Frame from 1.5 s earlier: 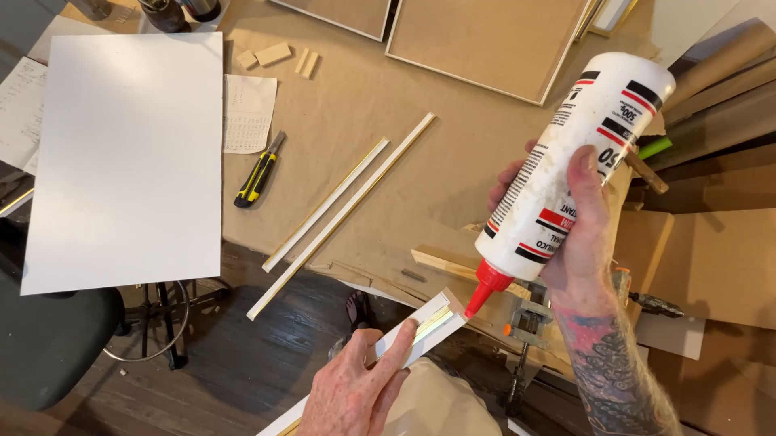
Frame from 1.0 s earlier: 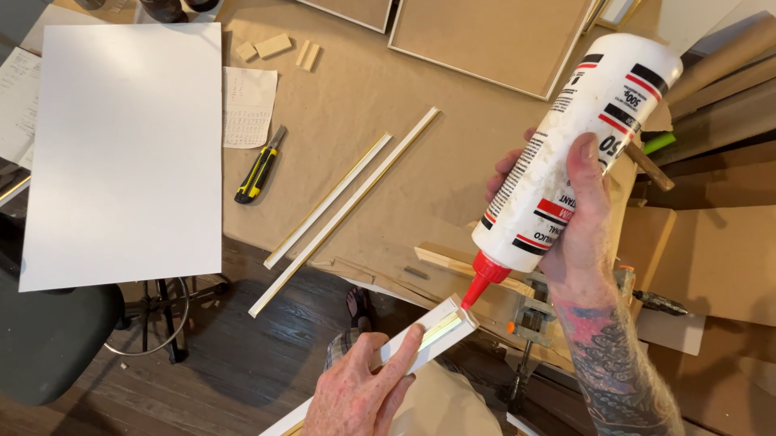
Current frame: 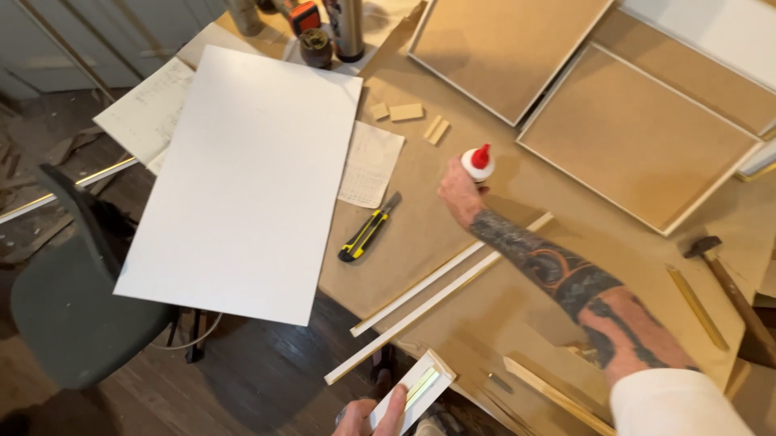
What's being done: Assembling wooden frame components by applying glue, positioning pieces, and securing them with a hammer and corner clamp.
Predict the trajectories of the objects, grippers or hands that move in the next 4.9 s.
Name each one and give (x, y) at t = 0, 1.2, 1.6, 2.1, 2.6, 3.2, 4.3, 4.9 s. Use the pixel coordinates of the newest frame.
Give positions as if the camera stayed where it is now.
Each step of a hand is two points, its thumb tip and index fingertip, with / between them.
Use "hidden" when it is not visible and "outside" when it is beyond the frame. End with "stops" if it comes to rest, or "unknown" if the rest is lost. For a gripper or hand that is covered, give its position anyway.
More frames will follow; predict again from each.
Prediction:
white glue bottle with red nozzle: (477, 166) (493, 195) stops
right hand: (480, 192)/(476, 196) outside outside outside outside outside outside outside

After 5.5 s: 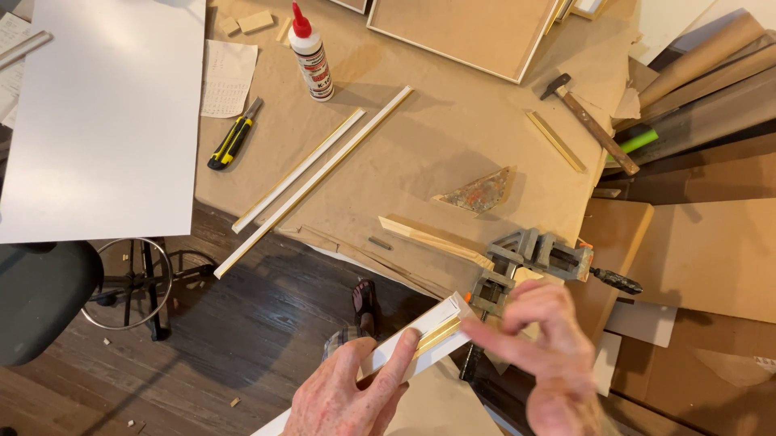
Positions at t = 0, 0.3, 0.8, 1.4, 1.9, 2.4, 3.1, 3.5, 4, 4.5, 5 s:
wooden-handled hammer: (592, 124) (592, 124) (592, 124) (592, 124) (592, 124) (592, 124) (592, 124) (592, 124) (592, 124) (578, 114) (412, 148)
long white and gold moulding strip: (400, 340) (400, 341) (402, 342) (407, 347) (415, 347) (413, 354) (434, 344) (447, 342) (386, 311) (339, 287) (329, 261)
short white and gold moulding strip: (430, 355) (431, 357) (432, 357) (435, 366) (442, 370) (440, 376) (442, 368) (457, 360) (397, 325) (350, 298) (340, 273)
left hand: (384, 372)/(409, 336) (393, 377)/(410, 338) (395, 381)/(410, 338) (402, 391)/(416, 341) (409, 394)/(425, 345) (409, 399)/(425, 346) (398, 381)/(436, 347) (416, 376)/(449, 336) unknown
right hand: (554, 378)/(474, 316) (550, 358)/(472, 300) (570, 388)/(477, 313) (589, 378)/(486, 326) (604, 372)/(498, 327) (600, 373)/(501, 301) (507, 335)/(488, 324) (569, 380)/(522, 364) (595, 185)/(624, 161) (595, 135)/(623, 113) (412, 179)/(435, 171)

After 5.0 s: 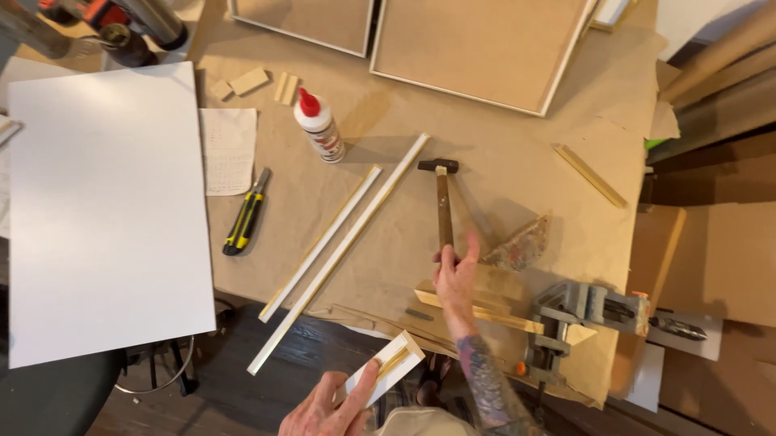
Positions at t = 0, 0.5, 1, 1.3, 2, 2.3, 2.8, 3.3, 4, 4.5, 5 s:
wooden-handled hammer: (444, 208) (425, 192) stops
long white and gold moulding strip: (380, 362) (355, 365) (283, 328) (373, 224) (632, 198) (626, 192) (608, 193) (609, 191) (614, 179) (602, 186) (610, 181)
short white and gold moulding strip: (394, 375) (370, 376) (348, 364) (429, 319) (506, 297) (488, 290) (481, 296) (474, 297) stops
small gold moulding offcut: (589, 176) (589, 176) (589, 176) (589, 176) (589, 176) (589, 176) (589, 176) (589, 176) (589, 176) (581, 144) (618, 95)
left hand: (355, 405)/(371, 361) (342, 410)/(351, 364) (469, 403)/(505, 406) (522, 418)/(532, 409) (523, 315)/(539, 312) (507, 307)/(516, 303) (509, 307)/(513, 305) (515, 313)/(507, 306) (529, 217)/(536, 199) (553, 141)/(562, 133) (580, 117)/(595, 95)
right hand: (449, 245)/(471, 229) (404, 225)/(436, 203) (357, 384)/(324, 302) (449, 340)/(436, 251) (615, 227)/(653, 195) (609, 209)/(646, 179) (597, 204)/(634, 173) (596, 211)/(627, 180) (597, 219)/(626, 199) (591, 224)/(612, 202) (598, 221)/(613, 202)

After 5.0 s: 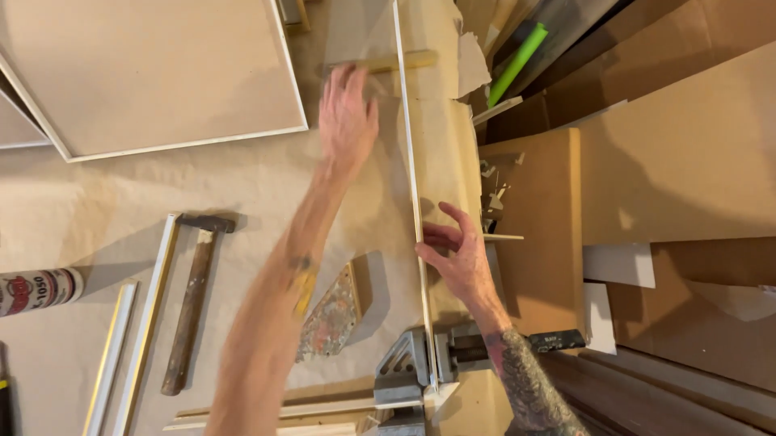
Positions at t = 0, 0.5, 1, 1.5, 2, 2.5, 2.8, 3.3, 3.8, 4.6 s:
long white and gold moulding strip: (413, 188) (413, 217) (414, 216) (415, 225) (417, 230) (415, 233) (405, 294) stops
paint-stained triangular plate: (331, 319) (337, 319) (402, 359) (408, 365) (411, 362) (410, 366) (402, 380) (393, 389) (404, 373) (406, 366)
left hand: (361, 106)/(361, 71) (328, 325)/(327, 303) (385, 363)/(391, 325) (397, 368)/(398, 324) (401, 371)/(396, 328) (401, 376)/(395, 339) outside/(345, 387) (309, 431)/(327, 412) outside/(347, 431) (400, 431)/(404, 421)
right hand: (416, 248)/(437, 207) (423, 260)/(444, 215) (423, 263)/(446, 214) (422, 262)/(442, 215) (423, 262)/(441, 218) (420, 268)/(441, 228) (418, 328)/(425, 283) (397, 401)/(378, 352) (461, 426)/(464, 391) outside

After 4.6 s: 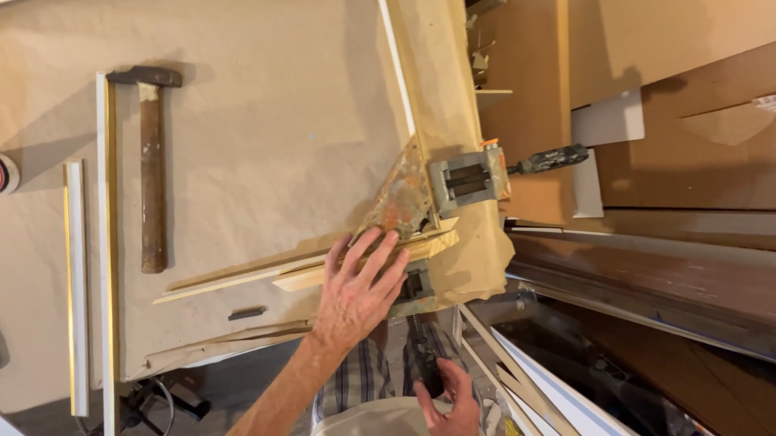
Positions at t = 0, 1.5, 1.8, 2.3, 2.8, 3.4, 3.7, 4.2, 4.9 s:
long white and gold moulding strip: (401, 85) (401, 85) (401, 85) (401, 85) (401, 85) (407, 57) (406, 57) (389, 37) (389, 37)
paint-stained triangular plate: (401, 200) (403, 197) (401, 198) (401, 199) (403, 183) stops
black clamp screw handle: (428, 369) (428, 367) (423, 352) (422, 357) (424, 370) stops
left hand: (401, 268)/(405, 253) (401, 262)/(402, 251) (401, 263)/(402, 252) (400, 263)/(401, 254) (421, 261)/(427, 231) (424, 268)/(432, 228) (423, 262)/(434, 226) (423, 260)/(438, 223) (418, 256)/(434, 223)
right hand: (417, 385)/(439, 358) (438, 360)/(420, 356) (398, 343)/(404, 346) (394, 350)/(409, 369) (412, 88)/(427, 56) (401, 60)/(410, 40) (404, 62)/(414, 50) (562, 187)/(557, 152) (568, 177)/(560, 149)

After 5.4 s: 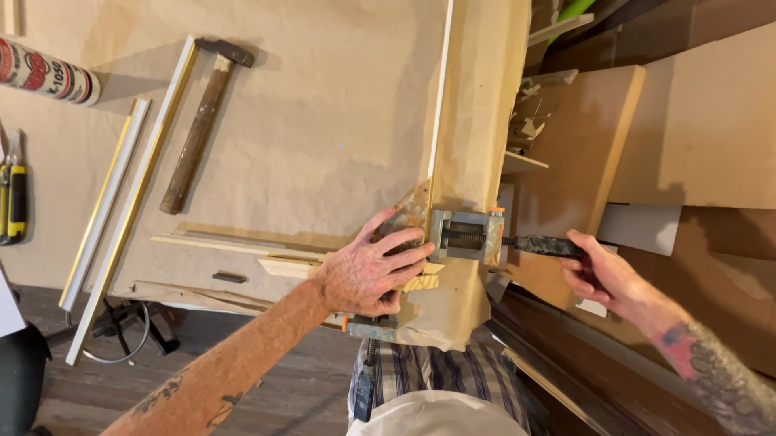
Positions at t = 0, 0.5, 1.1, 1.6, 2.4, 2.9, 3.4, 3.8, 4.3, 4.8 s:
short white and gold moulding strip: (291, 254) (288, 253) (283, 249) (284, 253) (289, 255) (290, 256) (257, 259) (266, 262) (266, 261) (273, 261)
black clamp screw handle: (550, 247) (547, 242) (531, 243) (531, 240) (528, 241) (536, 250) stops
left hand: (395, 285)/(420, 262) (393, 288)/(417, 266) (392, 287)/(410, 268) (391, 285)/(409, 266) (408, 311)/(419, 272) (401, 306)/(422, 273) (386, 304)/(404, 266) (386, 298)/(414, 267) stops
right hand: (569, 232)/(579, 270) (535, 251)/(541, 234) (525, 260)/(542, 253) (525, 248)/(542, 247) (521, 242)/(539, 257) (512, 296)/(524, 277) (384, 364)/(354, 384) (374, 367)/(351, 394) (363, 368)/(358, 398) (361, 403)/(367, 398)

